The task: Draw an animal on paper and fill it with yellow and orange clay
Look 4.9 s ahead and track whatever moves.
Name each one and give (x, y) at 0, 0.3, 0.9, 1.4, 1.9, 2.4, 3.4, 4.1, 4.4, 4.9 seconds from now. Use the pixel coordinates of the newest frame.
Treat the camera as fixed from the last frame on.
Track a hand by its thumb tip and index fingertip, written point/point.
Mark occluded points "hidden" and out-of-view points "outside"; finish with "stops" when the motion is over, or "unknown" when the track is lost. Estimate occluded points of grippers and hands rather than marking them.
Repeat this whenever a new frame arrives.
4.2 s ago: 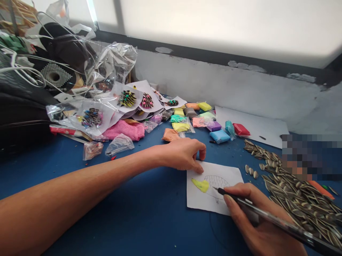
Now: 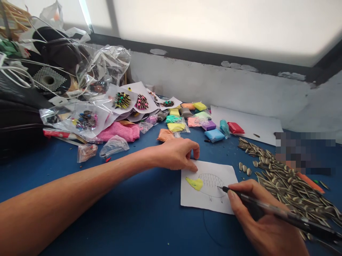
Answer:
black pen: (277, 212) (278, 215) (279, 212) (277, 211) (277, 213) (279, 214) (281, 211) (281, 211) (269, 216) (256, 216)
right hand: (232, 191)/(231, 194) (232, 194)/(231, 197) (234, 191)/(234, 193) (235, 193)/(235, 197) (233, 193)/(233, 196) (236, 192)/(235, 197) (238, 190)/(238, 196) (240, 193)/(242, 198) (228, 196)/(228, 196) (216, 195)/(216, 194)

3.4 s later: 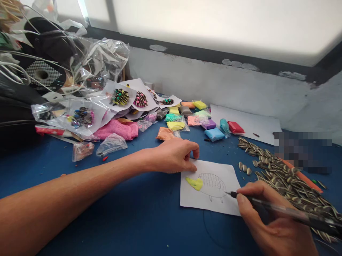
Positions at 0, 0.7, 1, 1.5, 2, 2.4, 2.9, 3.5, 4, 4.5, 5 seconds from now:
black pen: (283, 212) (283, 212) (271, 217) (258, 217) (259, 218) (263, 217) (263, 217) (267, 216) (270, 215) (270, 216) (273, 212)
right hand: (238, 191)/(239, 196) (241, 193)/(242, 198) (229, 196)/(229, 196) (217, 195)/(216, 194) (218, 196)/(218, 197) (219, 193)/(219, 195) (221, 195)/(222, 198) (223, 195)/(224, 198) (229, 192)/(230, 195) (228, 195)/(229, 199) (231, 192)/(232, 196)

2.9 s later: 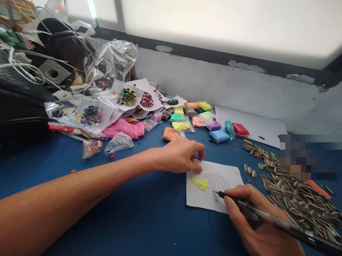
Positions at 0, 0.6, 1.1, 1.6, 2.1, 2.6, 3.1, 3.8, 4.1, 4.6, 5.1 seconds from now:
black pen: (271, 220) (275, 219) (278, 218) (279, 220) (281, 216) (282, 218) (286, 217) (284, 219) (282, 220) (285, 217) (285, 220)
right hand: (228, 196)/(228, 199) (229, 196)/(231, 200) (235, 194)/(237, 197) (234, 197)/(235, 201) (237, 194)/(239, 198) (237, 195)/(237, 199) (239, 194)/(238, 197) (240, 199)/(240, 202) (236, 198)/(236, 200) (242, 198)/(243, 201) (239, 197)/(240, 203)

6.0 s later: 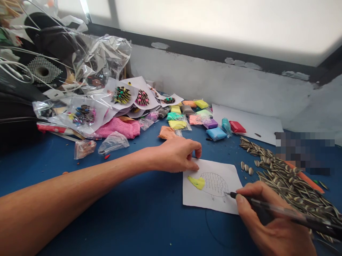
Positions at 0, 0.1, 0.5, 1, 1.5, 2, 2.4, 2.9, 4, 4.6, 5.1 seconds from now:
black pen: (283, 213) (283, 213) (285, 212) (284, 213) (275, 218) (274, 219) (270, 219) (272, 220) (266, 221) (263, 222) (261, 221)
right hand: (239, 192)/(238, 197) (239, 192)/(239, 198) (244, 194)/(245, 199) (242, 195)/(243, 200) (233, 198)/(234, 199) (232, 197)/(232, 201) (231, 200)/(230, 201) (229, 198)/(230, 200) (226, 200)/(227, 199) (223, 199)/(223, 198) (225, 202)/(223, 198)

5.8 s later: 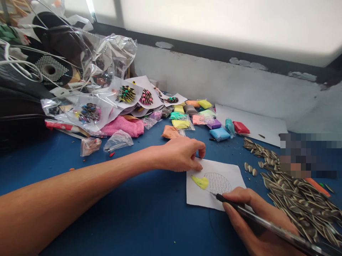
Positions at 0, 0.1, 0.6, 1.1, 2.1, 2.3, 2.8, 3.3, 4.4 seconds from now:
black pen: (263, 224) (263, 224) (259, 224) (260, 225) (296, 214) (297, 217) (294, 218) (294, 220) (303, 207)
right hand: (227, 203)/(226, 199) (226, 202)/(224, 197) (225, 201)/(220, 196) (225, 203)/(221, 198) (250, 196)/(250, 200) (251, 198)/(251, 201) (247, 198)/(246, 204) (246, 200)/(246, 205) (255, 194)/(256, 205)

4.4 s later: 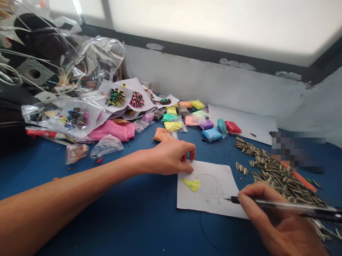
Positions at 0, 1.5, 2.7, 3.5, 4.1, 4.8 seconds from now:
black pen: (285, 207) (264, 179) hidden hidden hidden hidden
left hand: (192, 170)/(191, 162) (210, 130)/(205, 142) (204, 121)/(201, 149) (248, 148)/(236, 159) (222, 136)/(218, 144) (206, 145)/(205, 139)

